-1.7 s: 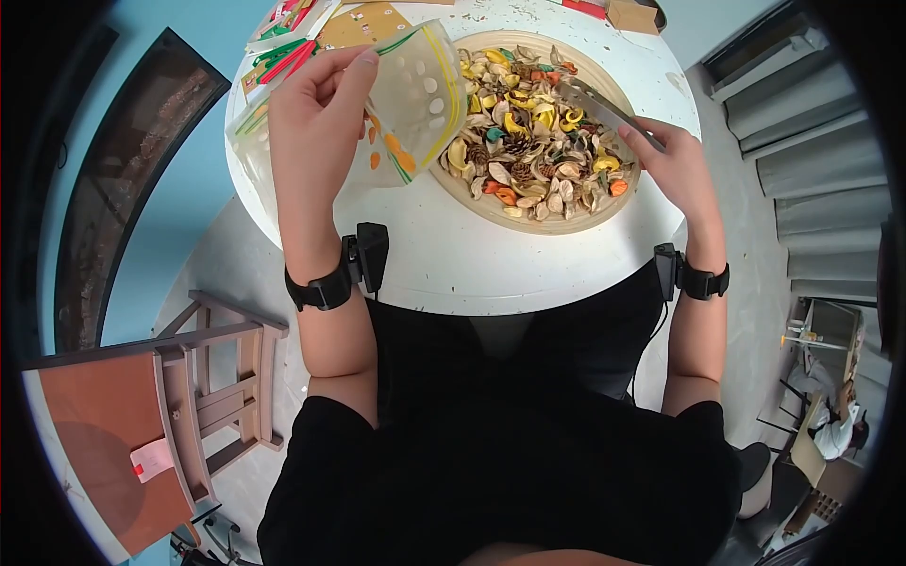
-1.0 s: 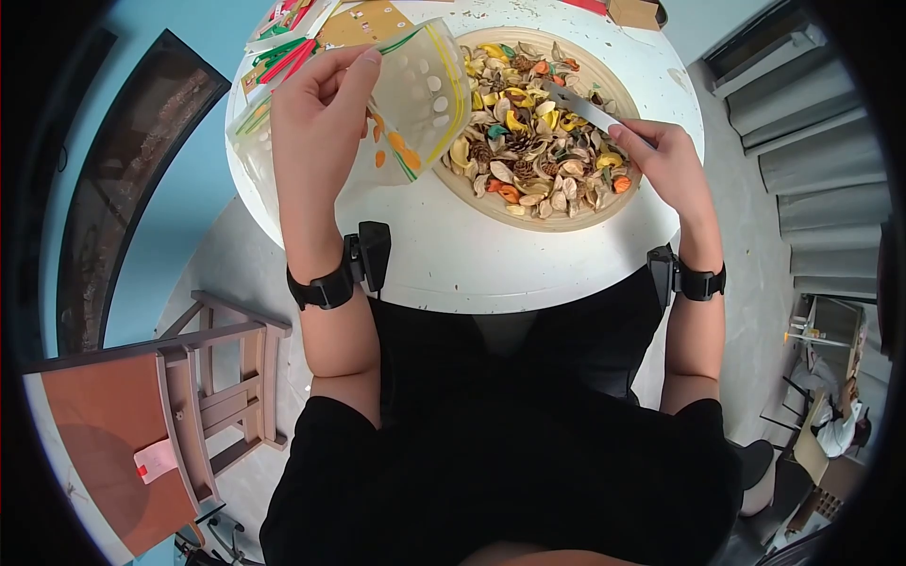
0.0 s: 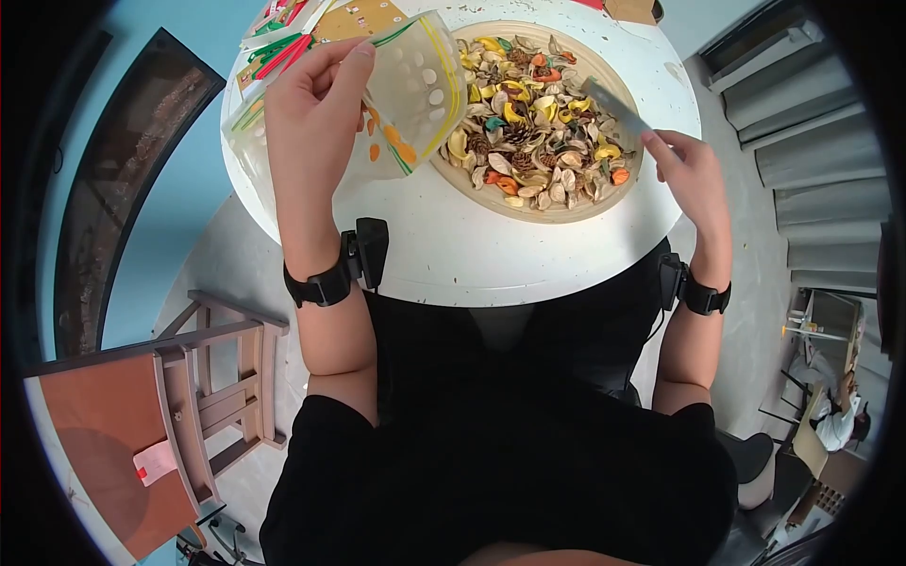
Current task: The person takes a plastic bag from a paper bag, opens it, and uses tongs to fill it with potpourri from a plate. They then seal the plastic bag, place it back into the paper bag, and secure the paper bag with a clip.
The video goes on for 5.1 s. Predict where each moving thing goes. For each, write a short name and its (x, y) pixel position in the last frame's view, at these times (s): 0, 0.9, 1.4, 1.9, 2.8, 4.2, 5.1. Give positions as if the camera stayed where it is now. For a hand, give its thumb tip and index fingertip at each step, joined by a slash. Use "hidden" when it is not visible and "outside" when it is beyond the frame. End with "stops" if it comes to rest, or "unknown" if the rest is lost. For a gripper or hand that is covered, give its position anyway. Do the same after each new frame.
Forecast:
metal tongs: (620, 112) (596, 94) (599, 77) (587, 113) (567, 65) (609, 101) (613, 146)
right hand: (644, 132)/(651, 139) (621, 116)/(629, 108) (628, 115)/(629, 106) (613, 128)/(619, 135) (595, 97)/(603, 79) (632, 126)/(636, 120) (635, 165)/(635, 168)

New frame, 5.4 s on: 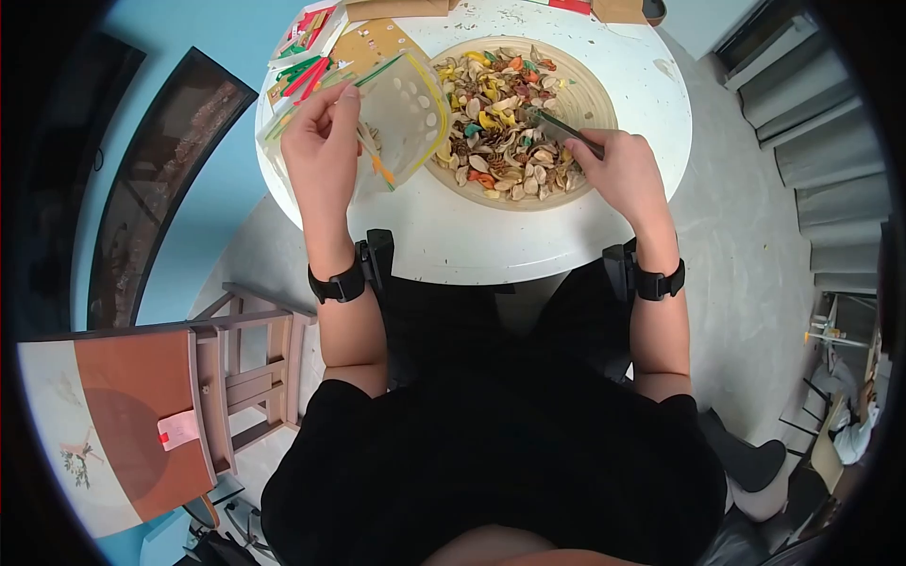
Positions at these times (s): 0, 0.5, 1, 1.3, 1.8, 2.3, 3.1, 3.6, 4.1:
clear zip bag with yellow and green trim: (392, 122) (417, 117) (399, 109) (405, 113) (414, 118) (414, 123) (388, 115) (408, 116) (414, 119)
metal tongs: (566, 130) (559, 94) (599, 97) (583, 149) (563, 133) (473, 99) (571, 122) (574, 124) (568, 109)
left hand: (353, 91)/(356, 87) (387, 84)/(389, 84) (360, 79)/(363, 76) unknown
right hand: (575, 144)/(582, 142) (582, 119)/(589, 108) (618, 124)/(627, 127) (601, 161)/(611, 165) (578, 145)/(591, 138) (512, 125)/(519, 104) (588, 148)/(600, 129) (586, 142)/(601, 134) (588, 130)/(601, 118)

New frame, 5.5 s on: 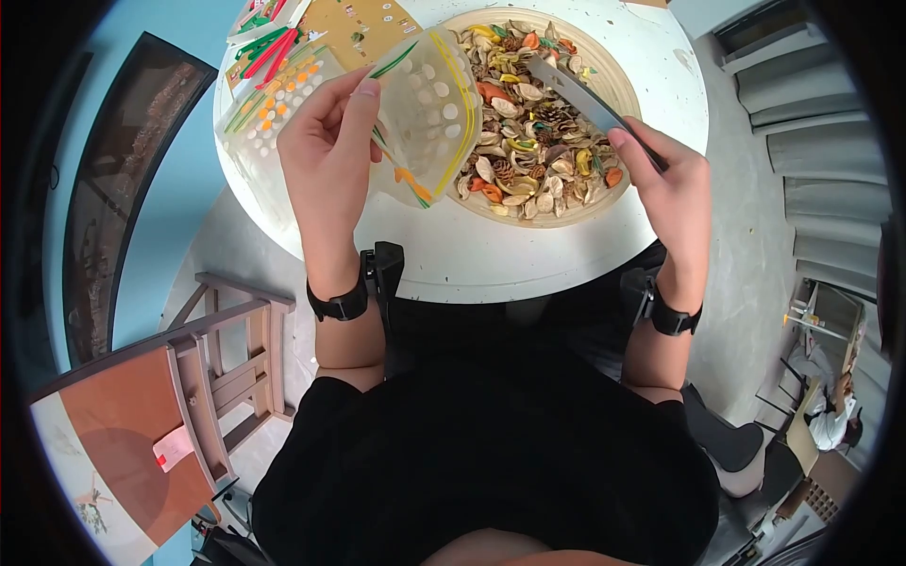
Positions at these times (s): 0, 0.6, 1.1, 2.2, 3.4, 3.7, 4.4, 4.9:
metal tongs: (587, 105) (629, 134) (596, 140) (618, 125) (597, 110) (617, 153) (562, 123) (640, 205)
left hand: (369, 83)/(375, 71) (362, 82)/(364, 71) (371, 84)/(374, 74) (361, 87)/(365, 75) (367, 86)/(369, 76) (370, 87)/(372, 77) (369, 88)/(370, 77) (345, 81)/(348, 69)
right hand: (613, 136)/(621, 121) (643, 155)/(654, 154) (612, 161)/(621, 150) (640, 163)/(647, 153) (623, 156)/(635, 136) (634, 179)/(646, 162) (609, 172)/(621, 135) (654, 233)/(663, 213)

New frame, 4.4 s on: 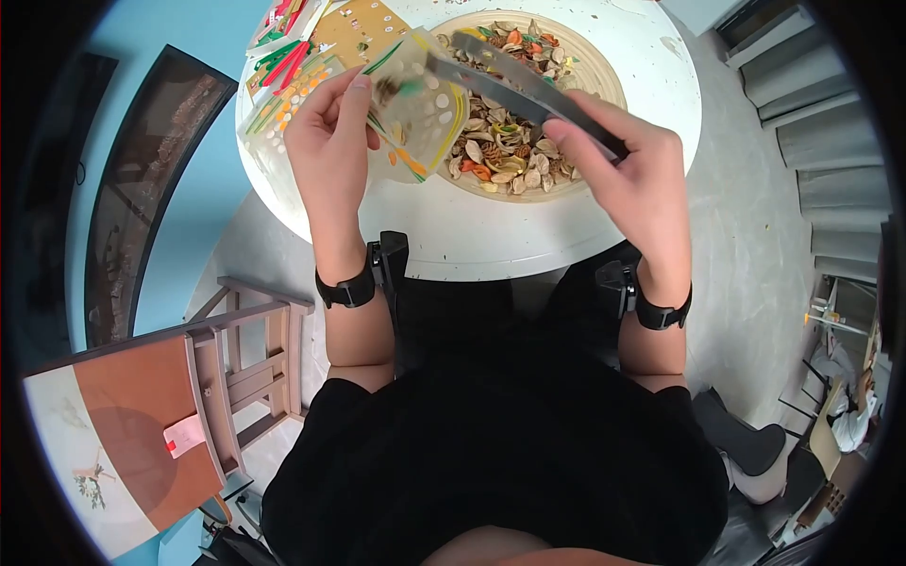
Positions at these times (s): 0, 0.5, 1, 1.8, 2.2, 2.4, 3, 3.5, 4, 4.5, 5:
clear zip bag with yellow and green trim: (412, 112) (398, 104) (368, 82) (396, 85) (400, 80) (419, 83) stops
metal tongs: (521, 89) (623, 172) (619, 124) (592, 33) (565, 62) (567, 69) (564, 76) (557, 61) (583, 75) (565, 91) (558, 93)
left hand: (360, 77)/(363, 71) (339, 72)/(344, 65) (289, 55)/(297, 52) (338, 50)/(345, 47) (341, 51)/(344, 49) (367, 49)/(369, 47) (375, 50)/(379, 50) (381, 48)/(385, 47) (365, 49)/(369, 46) stops
right hand: (567, 125)/(581, 96) (639, 197)/(649, 180) (638, 147)/(646, 134) (612, 52)/(625, 57) (582, 71)/(594, 67) (581, 80)/(591, 71) (584, 90)/(594, 81) (589, 86)/(589, 67) (601, 88)/(609, 89) (581, 109)/(595, 95) (578, 110)/(589, 94)

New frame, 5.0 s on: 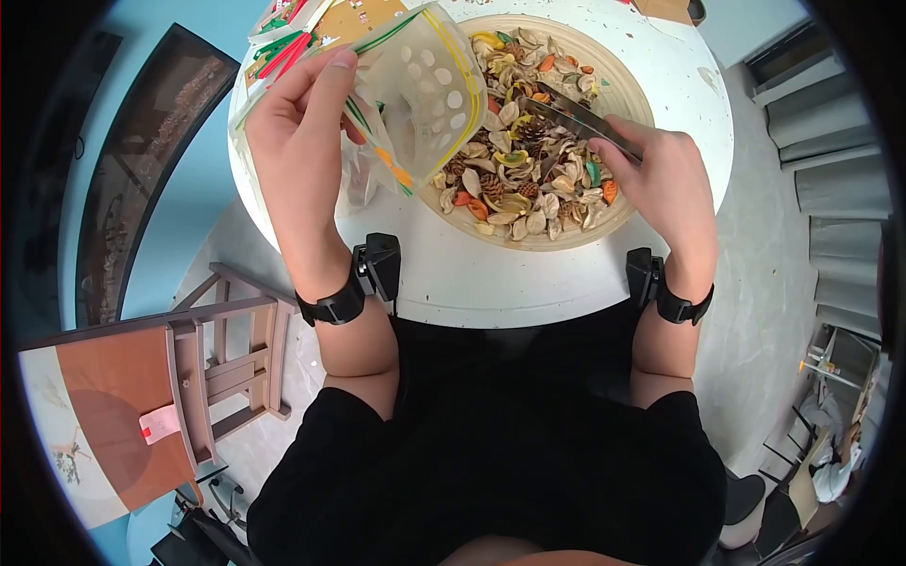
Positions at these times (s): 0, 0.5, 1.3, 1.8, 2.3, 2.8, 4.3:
clear zip bag with yellow and green trim: (406, 108) (413, 109) (407, 106) (406, 106) (414, 114) (365, 149) (390, 134)
metal tongs: (580, 122) (613, 98) (563, 98) (570, 95) (530, 98) (474, 139) (546, 115)
left hand: (342, 53)/(352, 49) (354, 55)/(365, 53) (338, 53)/(350, 50) (341, 59)/(353, 55) (355, 62)/(364, 57) (300, 110)/(309, 71) (338, 66)/(338, 72)
right hand: (601, 147)/(616, 127) (635, 128)/(644, 106) (584, 120)/(597, 101) (593, 114)/(600, 95) (578, 144)/(584, 103) (516, 169)/(525, 129) (592, 150)/(590, 117)

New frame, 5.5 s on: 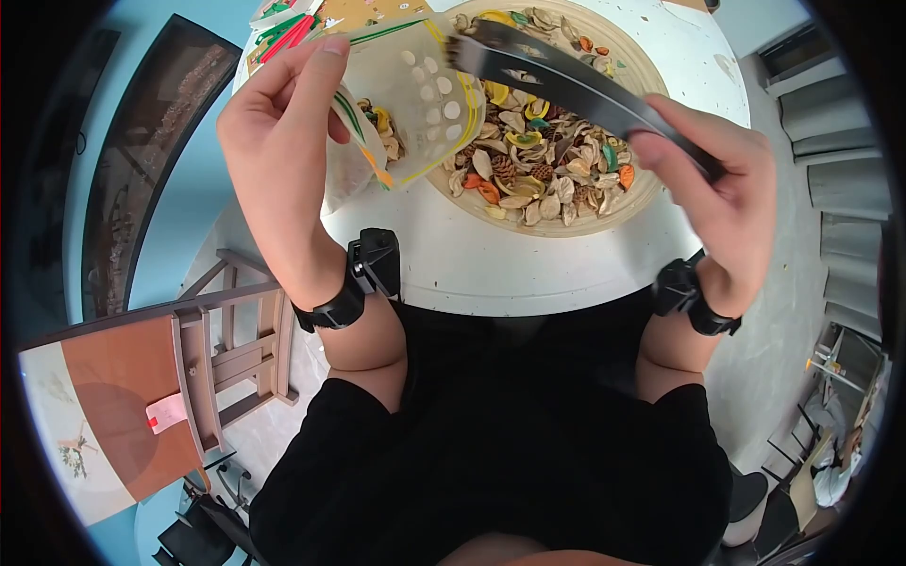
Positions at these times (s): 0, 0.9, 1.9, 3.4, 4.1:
clear zip bag with yellow and green trim: (398, 108) (364, 116) (391, 109) stops
metal tongs: (580, 91) (542, 155) (623, 93) (593, 115) (587, 100)
left hand: (336, 40)/(338, 43) (285, 50)/(295, 46) (326, 41)/(333, 40) (326, 43)/(333, 44) (338, 42)/(346, 45)
right hand: (634, 139)/(635, 103) (577, 177)/(582, 159) (644, 117)/(656, 115) (622, 134)/(628, 117) (626, 136)/(632, 106)

